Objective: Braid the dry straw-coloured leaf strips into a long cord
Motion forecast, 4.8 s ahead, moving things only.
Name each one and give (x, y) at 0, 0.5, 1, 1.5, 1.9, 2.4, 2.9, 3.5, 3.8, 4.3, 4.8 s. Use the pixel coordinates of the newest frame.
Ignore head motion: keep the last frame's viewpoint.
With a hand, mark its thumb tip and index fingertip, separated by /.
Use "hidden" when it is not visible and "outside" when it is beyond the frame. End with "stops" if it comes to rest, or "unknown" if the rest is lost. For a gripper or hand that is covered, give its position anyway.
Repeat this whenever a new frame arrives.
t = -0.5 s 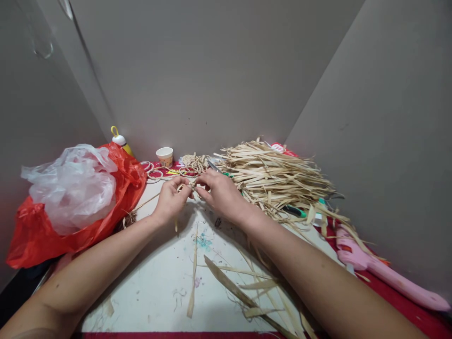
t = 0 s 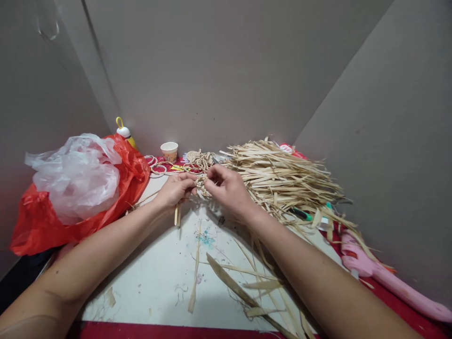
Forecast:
partly braided straw-coloured leaf cord: (201, 186) (207, 186) (208, 181) (216, 186) (205, 182) (202, 179) (199, 183) (198, 181) (197, 185) (199, 190) (198, 185)
left hand: (198, 185)/(200, 180) (201, 185)/(204, 175) (204, 187)/(203, 184) (217, 190)/(221, 188) (206, 183)/(209, 182) unknown
right hand: (207, 182)/(209, 183) (214, 178)/(217, 177) (208, 175)/(212, 173) (213, 181)/(216, 179) (204, 174)/(205, 173) (201, 173)/(200, 173) (202, 179)/(200, 179) (203, 176)/(203, 174) (196, 189)/(195, 187) (205, 191)/(207, 193) (202, 174)/(199, 172)

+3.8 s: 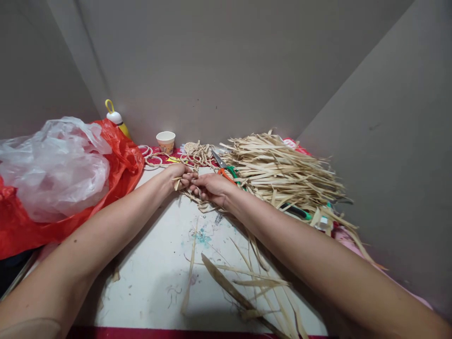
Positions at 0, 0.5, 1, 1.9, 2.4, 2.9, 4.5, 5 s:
right hand: (192, 184)/(192, 183) (203, 187)/(204, 189) (199, 168)/(196, 166) (198, 167)/(195, 169) (191, 183)/(197, 188) (192, 180)/(194, 186) (196, 181)/(194, 182) (197, 180)/(198, 182)

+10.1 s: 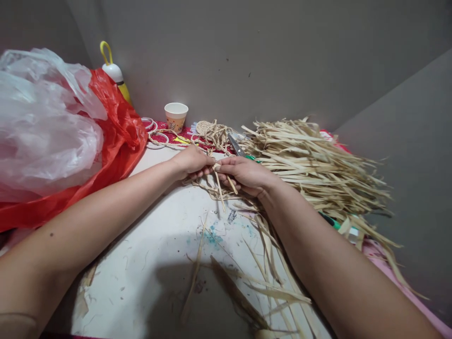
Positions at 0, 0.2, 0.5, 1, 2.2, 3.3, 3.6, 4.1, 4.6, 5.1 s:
left hand: (214, 163)/(211, 169) (213, 164)/(210, 166) (208, 161)/(203, 160) (212, 167)/(209, 167) (213, 161)/(209, 159) (216, 162)/(212, 161) stops
right hand: (212, 170)/(215, 172) (212, 170)/(217, 175) (218, 163)/(214, 164) (213, 158)/(218, 163) (215, 163)/(218, 164) (214, 163)/(218, 166) (215, 163)/(219, 164) (216, 164)/(221, 161) unknown

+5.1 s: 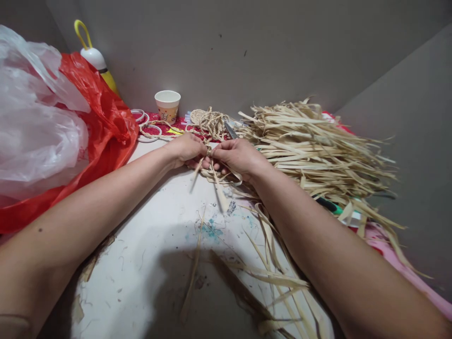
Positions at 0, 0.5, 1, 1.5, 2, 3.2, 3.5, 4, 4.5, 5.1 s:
right hand: (209, 155)/(211, 158) (210, 158)/(212, 158) (217, 159)/(216, 166) (214, 153)/(220, 159) (209, 156)/(213, 158) (210, 156)/(209, 160) (204, 163)/(207, 167) (213, 146)/(211, 154) (206, 154)/(213, 154) (202, 152)/(207, 156)

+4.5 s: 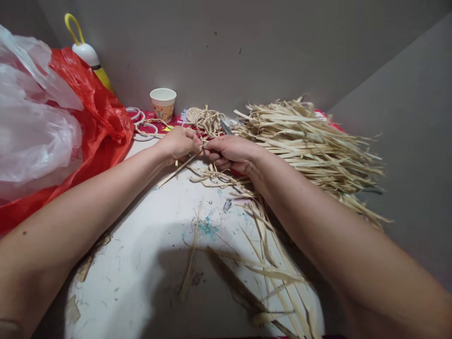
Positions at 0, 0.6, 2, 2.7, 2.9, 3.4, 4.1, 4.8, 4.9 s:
partly braided straw-coloured leaf cord: (202, 152) (200, 155) (202, 152) (202, 153) (202, 153) (199, 156) (200, 168) (203, 157) (203, 154)
right hand: (202, 152)/(208, 153) (197, 150)/(202, 155) (201, 155)/(208, 154) (205, 157)/(208, 162) (208, 160)/(209, 165) (199, 165)/(202, 171) (210, 190)/(220, 196) (206, 155)/(207, 158) (209, 151)/(211, 153)

